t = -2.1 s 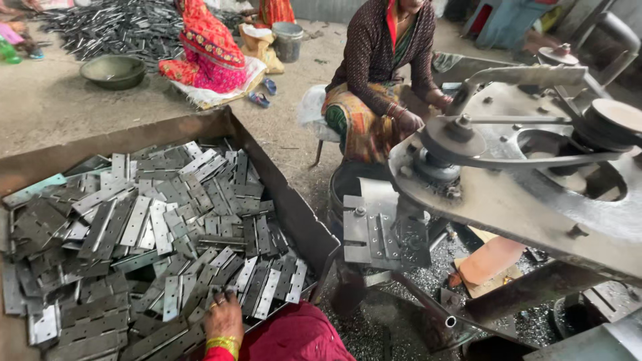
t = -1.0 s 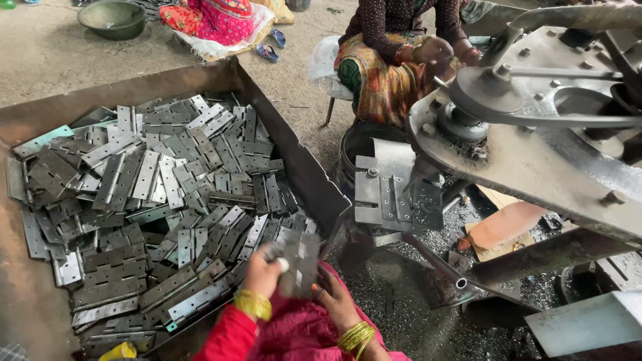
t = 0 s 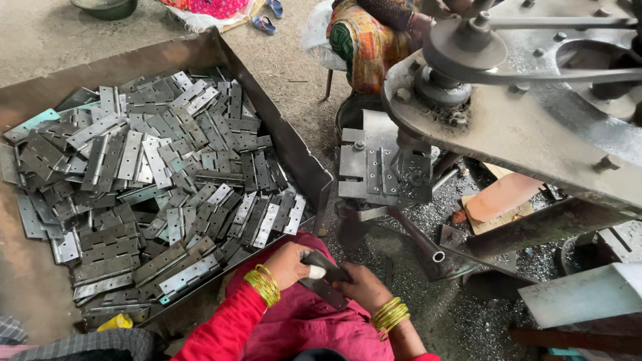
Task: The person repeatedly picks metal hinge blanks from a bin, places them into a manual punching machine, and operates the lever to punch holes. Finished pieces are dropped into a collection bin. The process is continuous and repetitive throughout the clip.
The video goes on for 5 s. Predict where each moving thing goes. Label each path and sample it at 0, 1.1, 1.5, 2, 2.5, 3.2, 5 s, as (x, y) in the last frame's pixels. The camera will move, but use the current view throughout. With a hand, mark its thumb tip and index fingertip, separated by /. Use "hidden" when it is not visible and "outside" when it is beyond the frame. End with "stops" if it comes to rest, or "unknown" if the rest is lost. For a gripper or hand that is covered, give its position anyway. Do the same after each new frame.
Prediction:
steel butt hinge: (325, 279) (380, 204) (379, 198) (380, 180) (378, 176) (380, 173) (379, 149)
steel butt hinge: (382, 171) (382, 165) (381, 141) (381, 141) (381, 141) (381, 141) hidden
tubular metal machine lever: (415, 234) (412, 229) (412, 227) (412, 245) (407, 253) (408, 262) (410, 250)
left hand: (321, 273)/(322, 267) (378, 218)/(376, 204) (379, 215)/(381, 197) (387, 209)/(386, 193) (371, 196)/(365, 191) (368, 191)/(363, 190) (376, 170)/(375, 164)
right hand: (336, 285)/(337, 280) (424, 238)/(426, 227) (428, 234)/(426, 223) (425, 254)/(420, 242) (405, 266)/(415, 258) (406, 274)/(418, 280) (408, 256)/(424, 262)

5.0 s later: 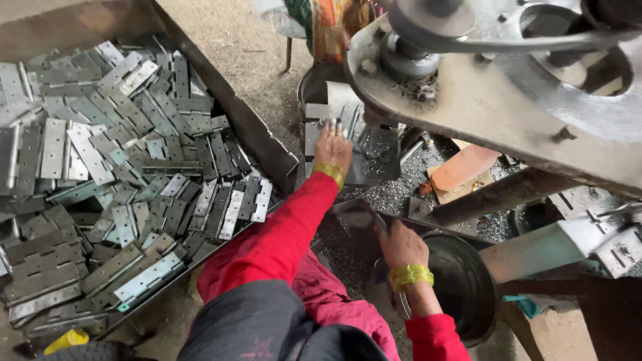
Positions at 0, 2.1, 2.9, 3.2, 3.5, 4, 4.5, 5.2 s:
steel butt hinge: (345, 124) (344, 147) (349, 123) (351, 116) (349, 120) stops
steel butt hinge: (227, 212) (227, 212) (227, 212) (227, 212) (227, 212) (222, 195) (214, 202) (268, 188)
tubular metal machine lever: (380, 225) (379, 223) (381, 228) (371, 237) (381, 225) (381, 202) (372, 201) (371, 205)
left hand: (343, 146)/(341, 140) (331, 155)/(334, 149) (324, 123)/(332, 116) (350, 145)/(345, 134) (325, 174)/(324, 150) (228, 213)/(219, 201) (208, 216)/(201, 212) (256, 186)/(252, 172)
right hand: (379, 231)/(395, 235) (376, 240)/(391, 242) (375, 243)/(388, 245) (367, 253)/(379, 256) (392, 219)/(411, 208) (398, 186)/(405, 187) (384, 192)/(399, 186) (378, 205)/(389, 197)

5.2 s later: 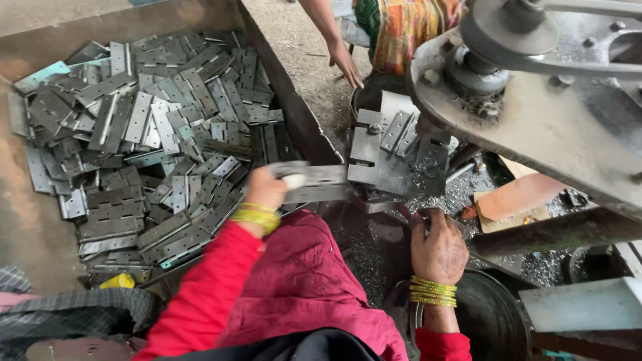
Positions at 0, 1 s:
steel butt hinge: (311, 183) (391, 165)
left hand: (301, 180)/(299, 166) (389, 187)/(389, 180)

